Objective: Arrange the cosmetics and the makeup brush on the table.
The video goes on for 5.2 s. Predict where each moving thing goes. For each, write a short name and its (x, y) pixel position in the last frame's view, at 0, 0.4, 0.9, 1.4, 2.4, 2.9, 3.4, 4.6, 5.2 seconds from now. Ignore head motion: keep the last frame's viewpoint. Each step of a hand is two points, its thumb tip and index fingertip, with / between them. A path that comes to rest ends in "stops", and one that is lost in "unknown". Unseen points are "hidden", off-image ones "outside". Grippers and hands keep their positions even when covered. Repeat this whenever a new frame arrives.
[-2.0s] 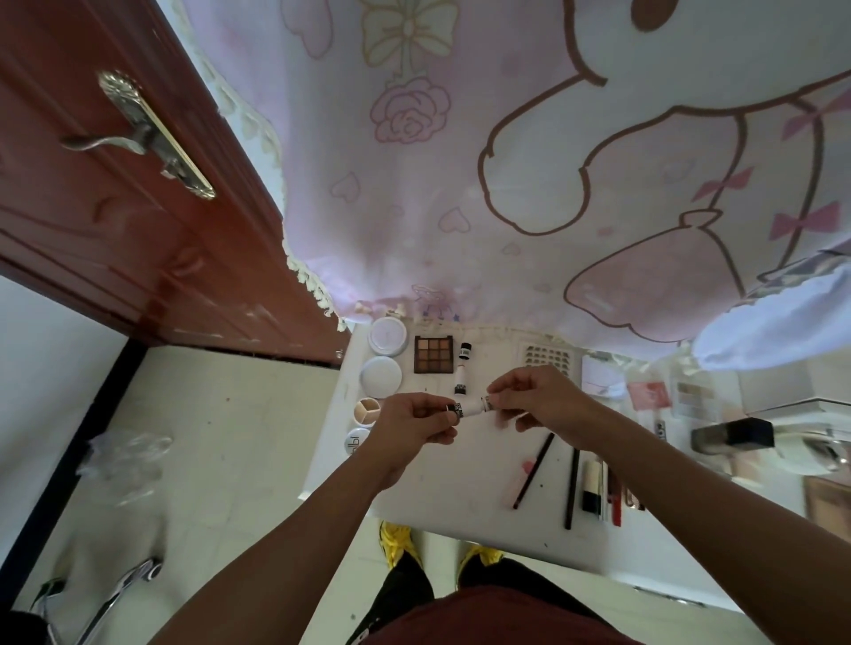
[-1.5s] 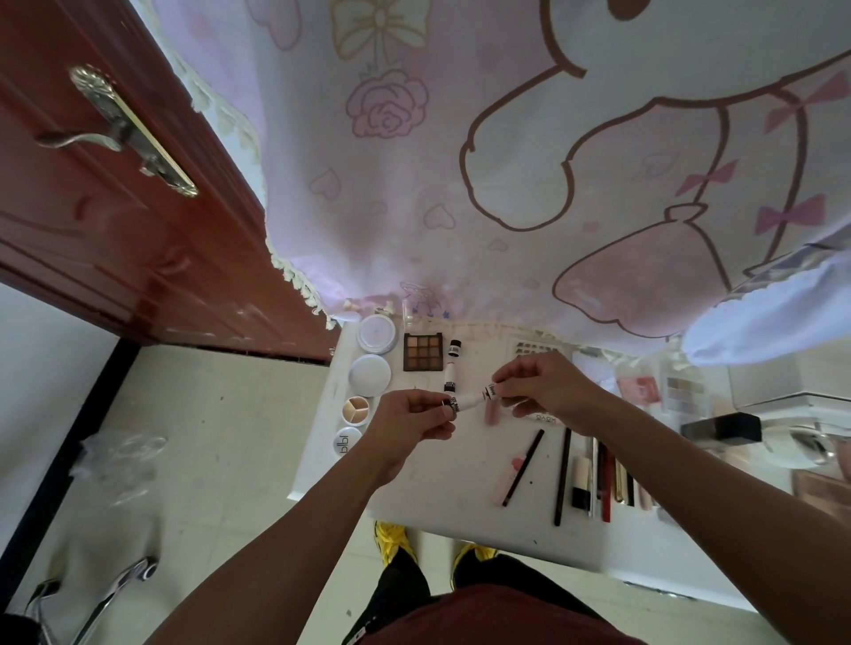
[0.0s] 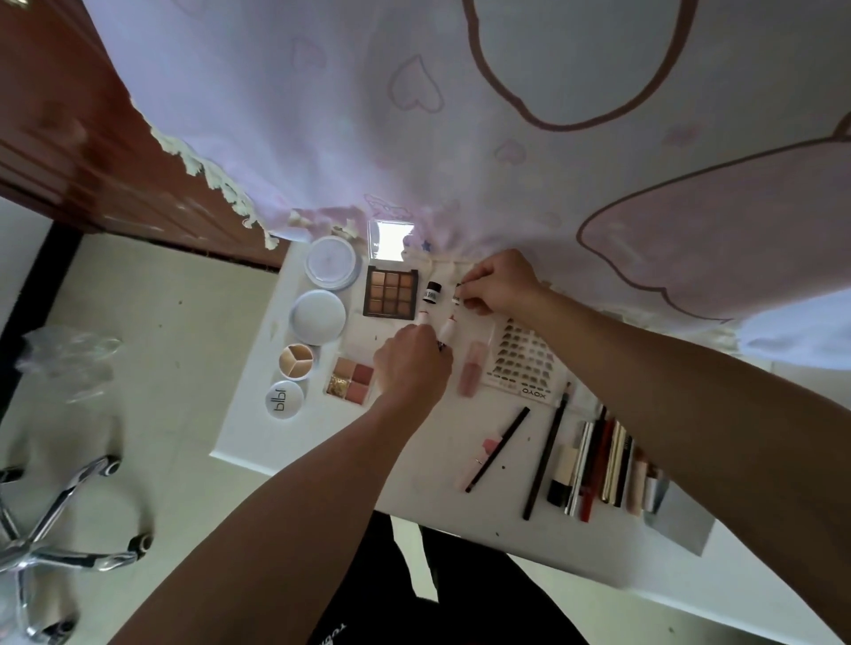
pink lip gloss tube: (469, 378) (469, 378) (469, 378) (469, 378) (444, 385) (441, 385) (450, 356) (443, 330) (436, 341)
pink lip gloss cap with applicator wand: (476, 351) (476, 351) (476, 351) (476, 351) (476, 381) (476, 395) (486, 370) (479, 345) (476, 356)
left hand: (441, 340)/(428, 347) (436, 339)/(423, 345) (436, 332)/(421, 337) (456, 371)/(436, 365) (438, 401)/(436, 399) (426, 415)/(429, 394) (435, 379)/(440, 361) (419, 340)/(436, 346) (412, 356)/(429, 355)
right hand: (456, 297)/(463, 292) (454, 297)/(458, 296) (440, 290)/(451, 294) (516, 314)/(516, 320) (481, 382)/(483, 379) (472, 403)/(469, 404) (488, 370)/(481, 377) (481, 353)/(473, 356) (470, 376)/(470, 353)

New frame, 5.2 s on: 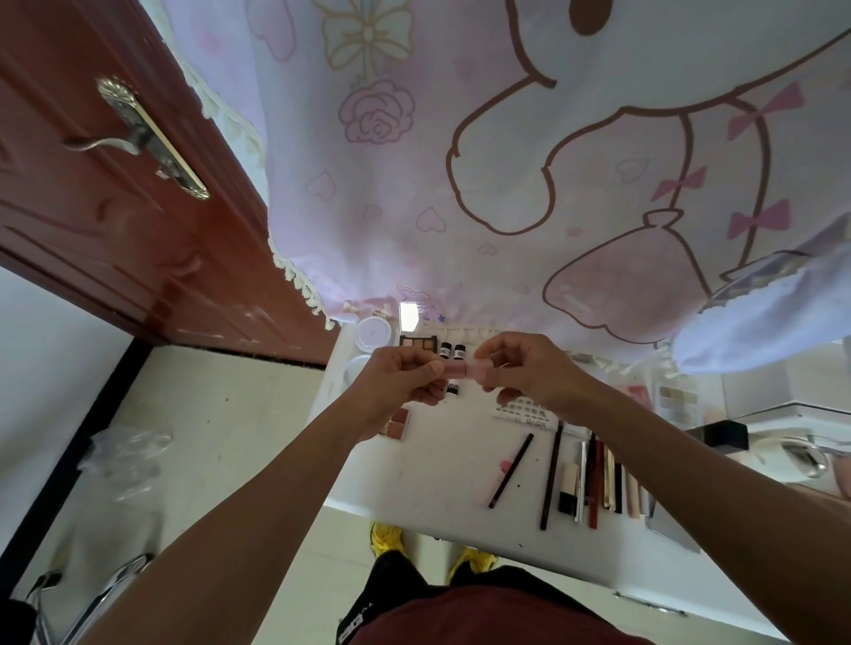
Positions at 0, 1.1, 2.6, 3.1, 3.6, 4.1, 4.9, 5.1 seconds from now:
pink lip gloss tube: (453, 368) (453, 383) (450, 379) (447, 379) (445, 382) (445, 381) (435, 379) (437, 378)
left hand: (439, 367)/(449, 367) (439, 382)/(444, 381) (440, 379)/(448, 377) (436, 381)/(443, 381) (436, 383)/(440, 382) (433, 385)/(439, 387) (420, 381)/(431, 382) (421, 382)/(431, 379)

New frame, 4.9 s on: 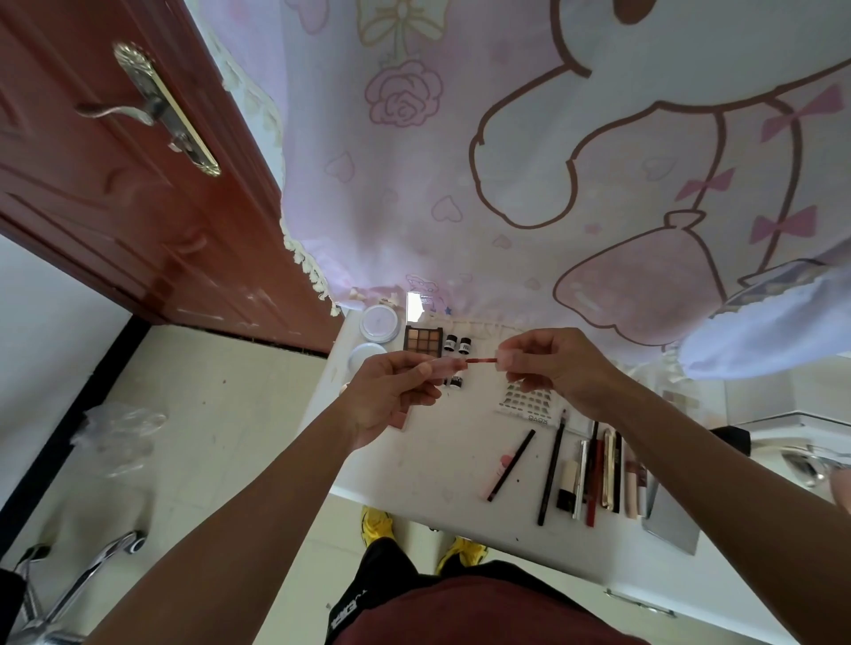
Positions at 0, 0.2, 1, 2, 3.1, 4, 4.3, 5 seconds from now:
pink lip gloss tube: (444, 368) (446, 368) (433, 380) (430, 417) (471, 392) (485, 393) stops
pink lip gloss cap with applicator wand: (499, 359) (499, 358) (506, 366) (480, 364) (485, 357) stops
left hand: (429, 370)/(439, 372) (430, 371)/(439, 369) (429, 391)/(441, 378) (431, 428)/(422, 412) (475, 393)/(474, 384) (483, 394)/(485, 384) (483, 389)/(482, 381) (477, 421)/(470, 411)
right hand: (501, 362)/(499, 355) (500, 362)/(498, 353) (511, 372)/(502, 373) (477, 371)/(492, 378) (511, 364)/(526, 393) (526, 377)/(534, 395) (528, 378)/(537, 397) (522, 408)/(533, 426)

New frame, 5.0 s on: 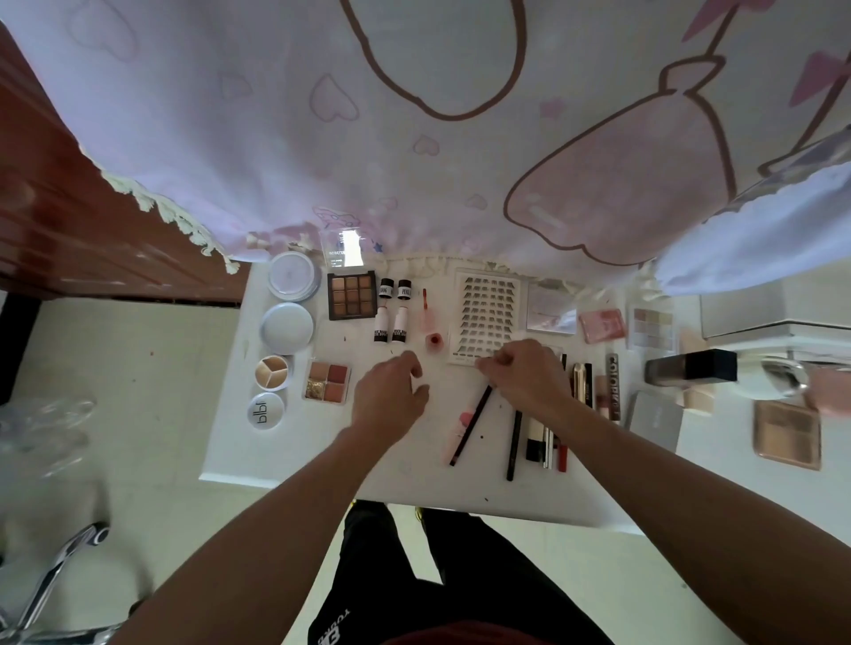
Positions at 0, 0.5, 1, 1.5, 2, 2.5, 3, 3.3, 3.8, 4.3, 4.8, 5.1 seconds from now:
slim pink lipstick: (464, 422) (462, 417) (446, 398) (431, 382) (424, 363) (408, 352) (404, 345) (401, 342) (401, 342) (402, 345) (398, 341) (396, 347)
peach-pink lipstick cap: (451, 448) (444, 433) (417, 414) (404, 388) (386, 368) (372, 356) (370, 346) (365, 342) (366, 341) (369, 339) (361, 338) (360, 340)
black makeup pencil: (472, 423) (484, 432) (501, 448) stops
left hand: (427, 381)/(418, 371) (450, 437)/(437, 433) (423, 414)/(415, 408) (396, 392)/(403, 389) (368, 360)/(380, 375) (351, 348)/(369, 364) (344, 335)/(360, 351) (342, 333)/(360, 350) (344, 330)/(361, 352) (346, 328)/(365, 344) (340, 324)/(361, 346) (338, 326)/(357, 347)
right hand: (478, 359)/(493, 378) (496, 385)/(506, 407) (472, 373)/(475, 401) (444, 379)/(438, 385) (421, 372)/(414, 363) (402, 355)/(397, 356) (400, 330)/(398, 360) (392, 337)/(389, 354) (395, 344)/(390, 345) (397, 350)/(393, 346) (389, 337)/(384, 355) (382, 346)/(381, 349)

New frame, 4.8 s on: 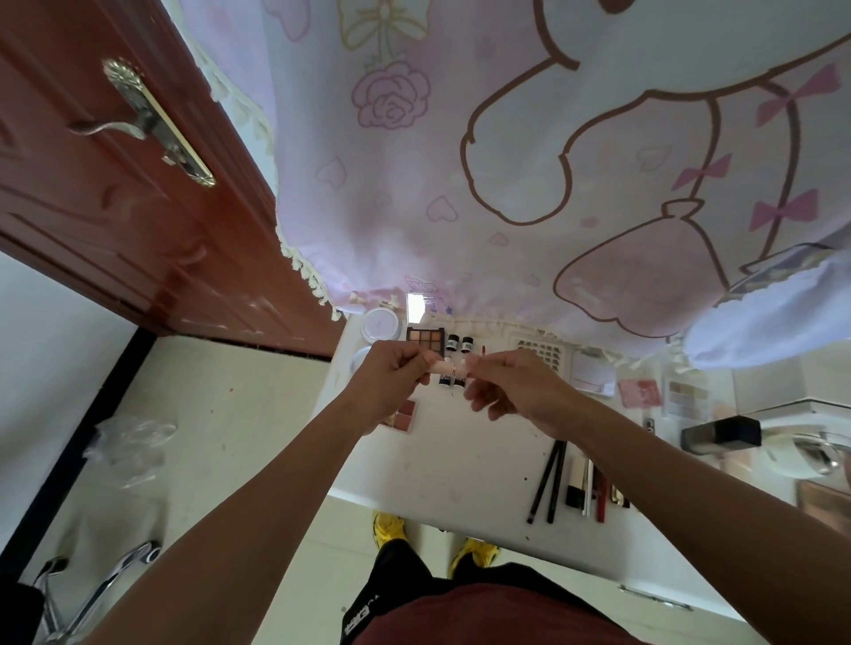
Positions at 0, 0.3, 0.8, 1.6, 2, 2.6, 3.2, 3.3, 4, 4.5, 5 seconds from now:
slim pink lipstick: (469, 371) (467, 375) (475, 371) (492, 358) (489, 413) (476, 429) (455, 414) (450, 413) (454, 406) (468, 418) (467, 414)
peach-pink lipstick cap: (441, 367) (441, 368) (429, 366) (433, 360) (419, 407) (434, 420) (434, 411) (434, 411) (434, 411) (433, 403) (432, 395)
left hand: (432, 352)/(445, 369) (429, 354)/(443, 369) (417, 353)/(421, 377) (433, 365)/(441, 358) (421, 412)/(431, 403) (437, 414)/(429, 421) (418, 412)/(411, 412) (405, 413)/(401, 413) (413, 399)/(406, 403) (428, 403)/(426, 398) (430, 390)/(434, 383)
right hand: (465, 365)/(459, 379) (460, 371)/(458, 374) (476, 370)/(466, 372) (499, 361)/(485, 367) (486, 415)/(476, 416) (468, 438)/(471, 437) (450, 422)/(453, 429) (446, 423)/(448, 430) (446, 419)/(452, 421) (460, 429)/(467, 420) (461, 423)/(467, 415)

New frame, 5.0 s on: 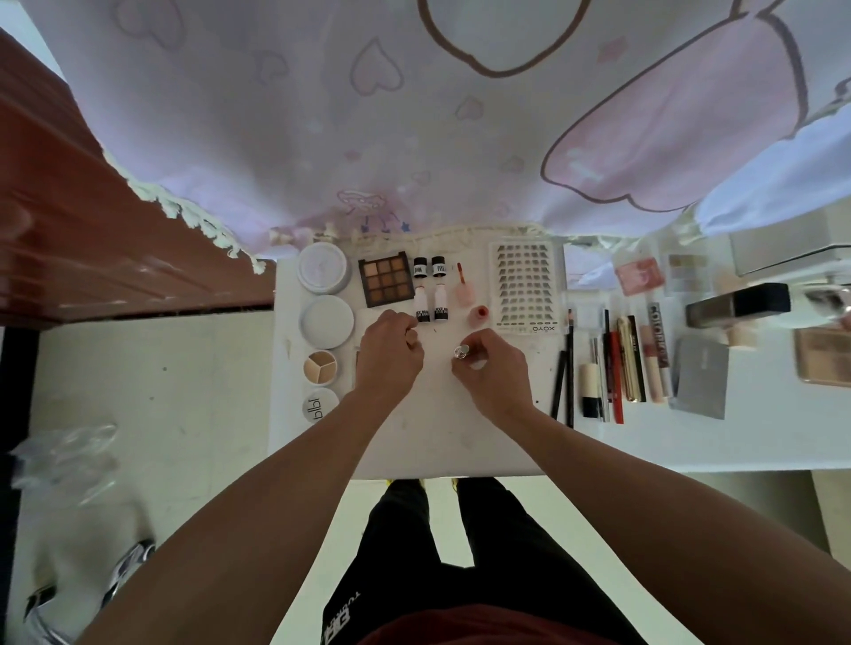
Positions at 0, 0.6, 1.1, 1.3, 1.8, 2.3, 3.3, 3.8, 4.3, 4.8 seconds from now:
slim pink lipstick: (461, 352) (446, 341) (440, 337) (438, 337) (432, 336) (432, 336) (432, 336) hidden hidden hidden
black makeup pencil: (557, 390) (557, 390) (557, 390) (557, 390) (557, 390) (557, 390) (565, 366) (546, 367) (514, 375) (498, 386)
left hand: (409, 335)/(411, 323) (412, 336)/(409, 333) (389, 352)/(395, 324) (370, 356)/(376, 330) (396, 364)/(399, 350) (498, 412)/(492, 396) (538, 421)/(526, 410) (479, 379)/(490, 372) (454, 371)/(447, 414) (451, 386)/(455, 415)
right hand: (456, 363)/(461, 353) (444, 351)/(448, 341) (436, 346)/(441, 338) (434, 344)/(440, 334) (489, 372)/(497, 359) (586, 378)/(585, 377) (561, 364)/(560, 372) (557, 349)/(555, 360) (542, 362)/(537, 381) (531, 360)/(532, 370)

